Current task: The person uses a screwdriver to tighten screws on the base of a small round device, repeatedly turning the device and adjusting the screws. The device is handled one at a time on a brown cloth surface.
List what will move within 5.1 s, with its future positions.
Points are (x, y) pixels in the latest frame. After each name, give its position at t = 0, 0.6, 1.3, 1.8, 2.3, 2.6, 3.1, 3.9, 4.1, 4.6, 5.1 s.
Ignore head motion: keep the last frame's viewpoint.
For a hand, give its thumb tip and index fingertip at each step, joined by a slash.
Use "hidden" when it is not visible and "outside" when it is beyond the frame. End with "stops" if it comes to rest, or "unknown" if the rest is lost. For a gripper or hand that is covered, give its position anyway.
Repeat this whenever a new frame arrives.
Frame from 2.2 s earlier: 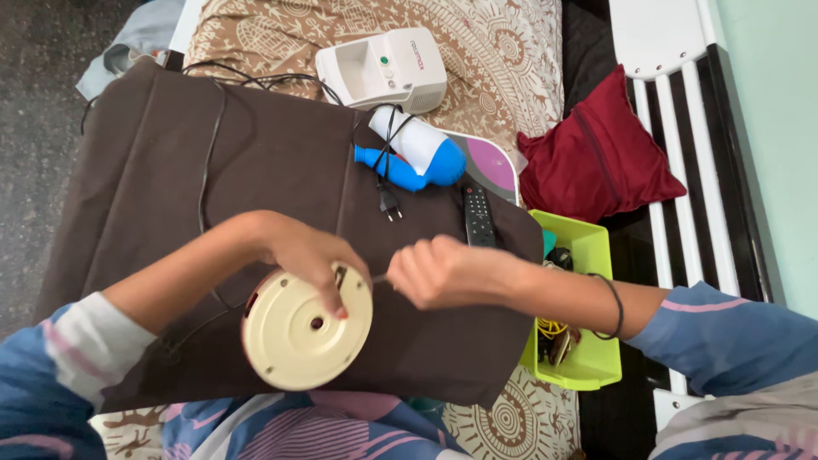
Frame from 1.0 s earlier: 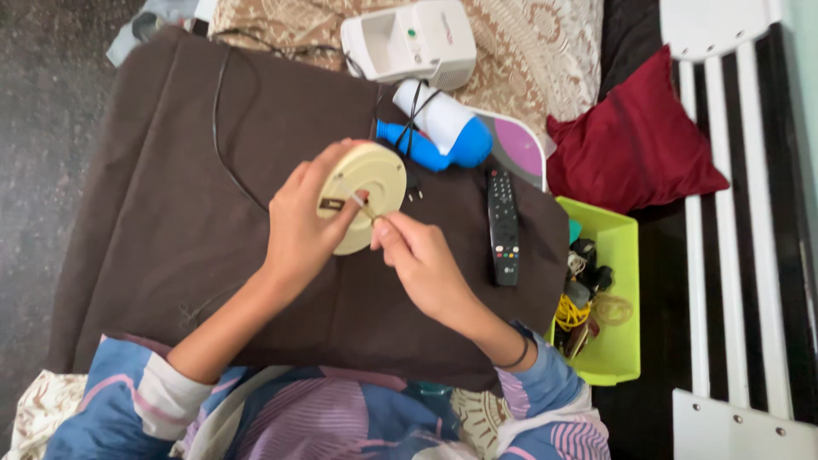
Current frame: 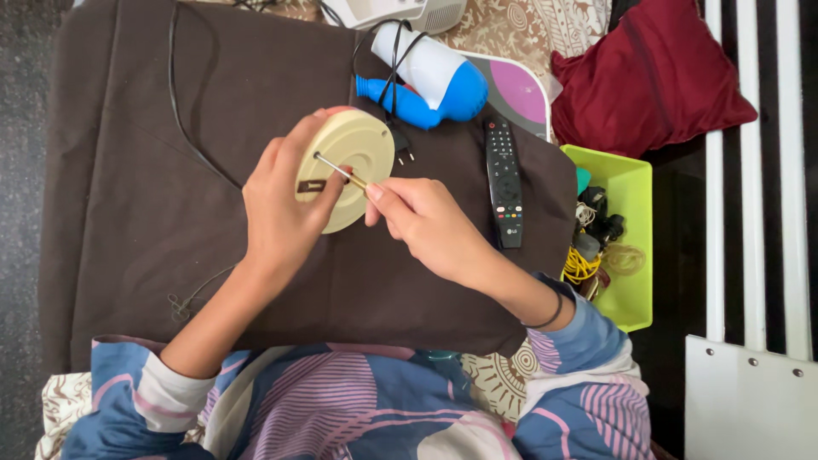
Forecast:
round cream and pink extension reel: (343, 170) (339, 195) (339, 208) (337, 206) (335, 205) (334, 204) (333, 207) (334, 198) (334, 198) (336, 196) (344, 172)
amber-handled screwdriver: (366, 187) (398, 171) (401, 183) (399, 181) (396, 176) (396, 179) (392, 165) (390, 167) (388, 164) (390, 164) (369, 157)
left hand: (342, 170)/(316, 114) (354, 187)/(349, 130) (357, 195)/(354, 141) (356, 194)/(351, 139) (352, 193)/(347, 139) (353, 192)/(348, 138) (352, 191)/(344, 137) (350, 183)/(343, 127) (349, 184)/(342, 129) (350, 186)/(342, 130) (349, 157)/(328, 105)
right hand: (374, 189)/(377, 227) (419, 174)/(416, 152) (402, 196)/(415, 188) (393, 189)/(425, 196) (411, 182)/(413, 166) (384, 197)/(424, 197) (399, 177)/(407, 159) (397, 176)/(405, 158) (391, 171)/(416, 175) (397, 171)/(414, 163) (366, 174)/(383, 162)

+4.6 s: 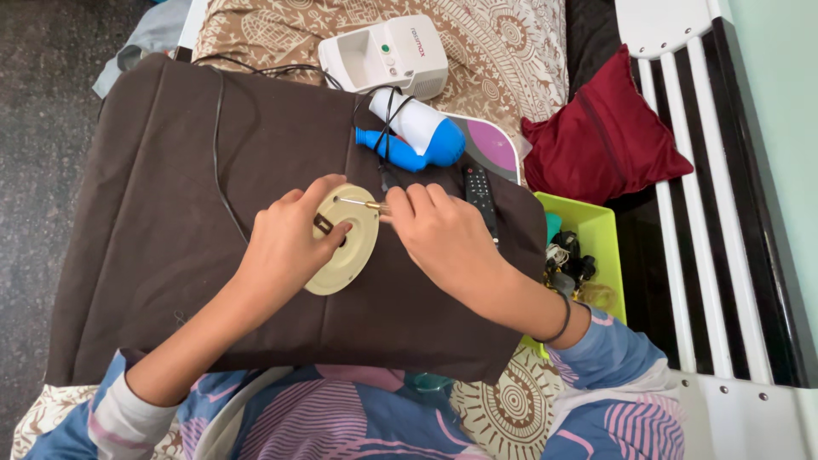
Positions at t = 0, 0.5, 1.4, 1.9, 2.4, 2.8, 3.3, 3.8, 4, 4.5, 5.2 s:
round cream and pink extension reel: (336, 238) (344, 216) stops
amber-handled screwdriver: (385, 208) (366, 202) (361, 213) (358, 207) (353, 206) (353, 208) (354, 207) (354, 209) (354, 208) (355, 211) (358, 214)
left hand: (348, 228)/(343, 181) (348, 203)/(332, 160) (348, 202)/(330, 157) stops
right hand: (390, 214)/(405, 208) (364, 217)/(379, 207) (350, 230)/(377, 220) (350, 226)/(376, 216) (373, 224)/(366, 205) (360, 218)/(365, 212) (350, 215)/(374, 217) (338, 222)/(372, 220) (348, 215)/(373, 219) (346, 226)/(371, 216) (342, 228)/(375, 217)

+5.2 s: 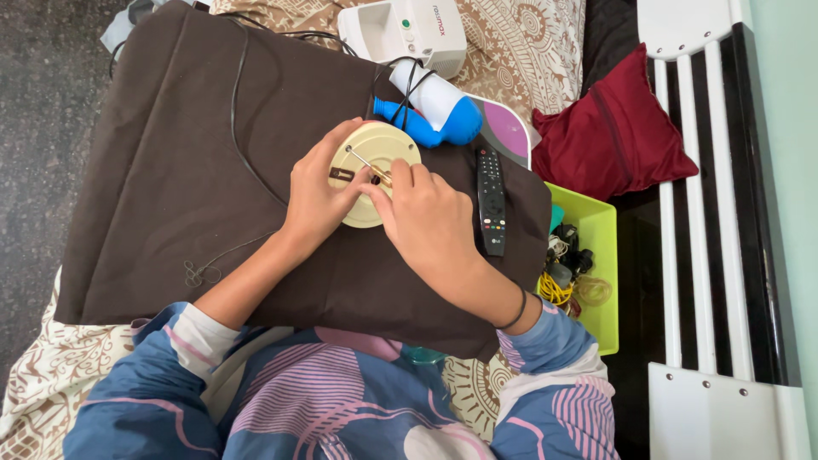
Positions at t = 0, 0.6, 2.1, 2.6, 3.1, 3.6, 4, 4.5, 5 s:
amber-handled screwdriver: (385, 178) (385, 175) (389, 174) (499, 216) (496, 244) (423, 214) (414, 190) (396, 199) (394, 197)
left hand: (369, 168)/(356, 119) (370, 167)/(356, 119) (375, 168)/(361, 122) (371, 177)/(356, 137) (370, 184)/(353, 137) (371, 173)/(354, 130) (370, 177)/(359, 130) stops
right hand: (368, 190)/(401, 183) (387, 184)/(395, 169) (378, 182)/(400, 173) (494, 211)/(501, 205) (498, 245)/(496, 220) (418, 220)/(430, 210) (412, 198)/(422, 183) (400, 201)/(406, 188) (397, 200)/(402, 186)

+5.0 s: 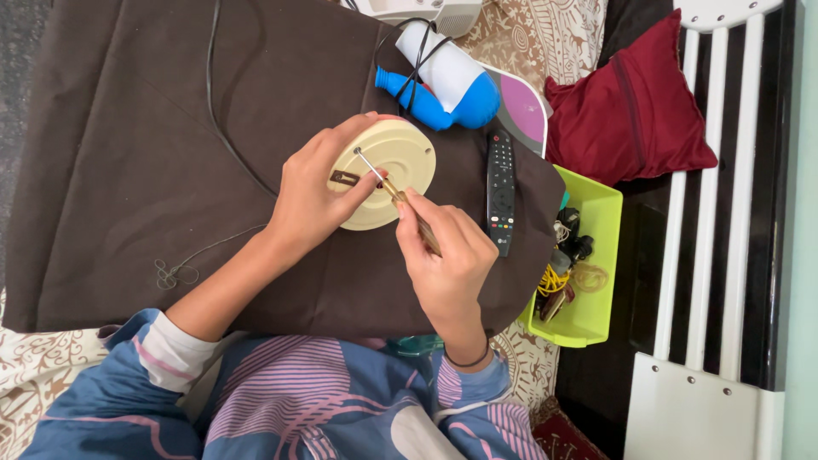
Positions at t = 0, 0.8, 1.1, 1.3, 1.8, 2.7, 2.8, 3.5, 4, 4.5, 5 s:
round cream and pink extension reel: (380, 172) (379, 173) (378, 170) (375, 171) (373, 170) (374, 169) (375, 160) (349, 160) (346, 153) stops
amber-handled screwdriver: (401, 202) (398, 194) (395, 196) (390, 190) (390, 186) (406, 184) (440, 198) (393, 239) (376, 253) (461, 226) (521, 159)
left hand: (380, 175)/(371, 114) (378, 173)/(373, 112) (378, 167)/(370, 109) (374, 167)/(365, 108) (372, 167)/(362, 109) (378, 170)/(368, 107) (379, 164)/(365, 94) (354, 191)/(385, 168) (345, 179)/(384, 161) (335, 180)/(374, 165) (336, 182)/(378, 158)
right hand: (404, 205)/(413, 191) (392, 201)/(410, 198) (381, 205)/(403, 185) (385, 192)/(403, 192) (388, 190)/(407, 191) (406, 196)/(421, 184) (429, 191)/(443, 187) (378, 243)/(392, 233) (385, 252)/(383, 232) (501, 217)/(493, 203) (524, 170)/(528, 168)

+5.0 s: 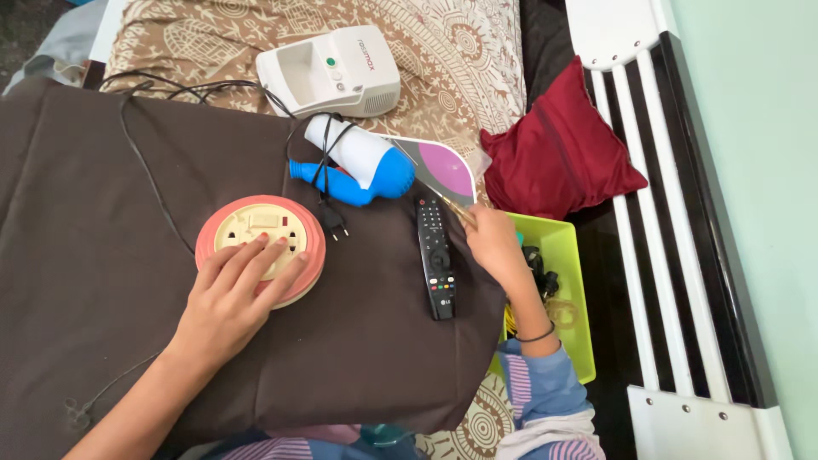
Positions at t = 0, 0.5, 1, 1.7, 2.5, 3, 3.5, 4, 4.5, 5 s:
round cream and pink extension reel: (261, 252) (265, 247) (264, 246) (316, 279) (283, 296) (300, 303) stops
amber-handled screwdriver: (460, 212) (436, 233) (407, 336) (441, 335) (410, 304) (384, 289) (372, 290) (371, 289) (368, 289) (367, 294)
left hand: (264, 281)/(299, 252) (270, 278)/(303, 248) (268, 278)/(303, 247) (309, 275)/(287, 235) (280, 289)/(256, 252) (300, 300)/(280, 252) (298, 299)/(285, 256) (297, 304)/(284, 261) stops
right hand: (465, 222)/(469, 219) (449, 240)/(449, 229) (423, 312)/(431, 292) (420, 310)/(415, 295) (410, 312)/(414, 300) (393, 302)/(416, 284) (386, 303)/(405, 283) (383, 302)/(410, 277) (382, 303)/(403, 280) (374, 307)/(403, 292)

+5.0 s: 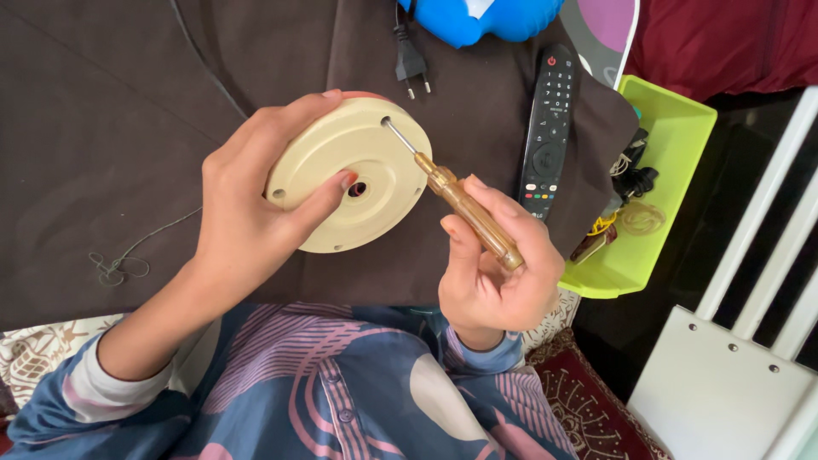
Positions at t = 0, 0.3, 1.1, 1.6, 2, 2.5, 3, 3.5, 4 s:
round cream and pink extension reel: (346, 172) (347, 175) (355, 153) (386, 136) (390, 144) (373, 119) (387, 93) (309, 180) (332, 119)
amber-handled screwdriver: (452, 192) (448, 200) (473, 179) (462, 179) (486, 172) (488, 130) (519, 88) (488, 182) (609, 90)
left hand: (346, 175)/(328, 109) (349, 177)/(332, 105) (356, 162)/(345, 85) (401, 146)/(402, 51) (387, 155)/(402, 73) (383, 129)/(367, 39) (393, 106)/(392, 3) (357, 186)/(369, 119) (365, 101)/outside
right hand: (458, 215)/(511, 207) (439, 212)/(494, 216) (473, 182)/(501, 179) (448, 178)/(450, 170) (492, 159)/(456, 173) (463, 134)/(474, 107) (498, 86)/(548, 43) (502, 167)/(502, 144) (594, 96)/(600, 89)

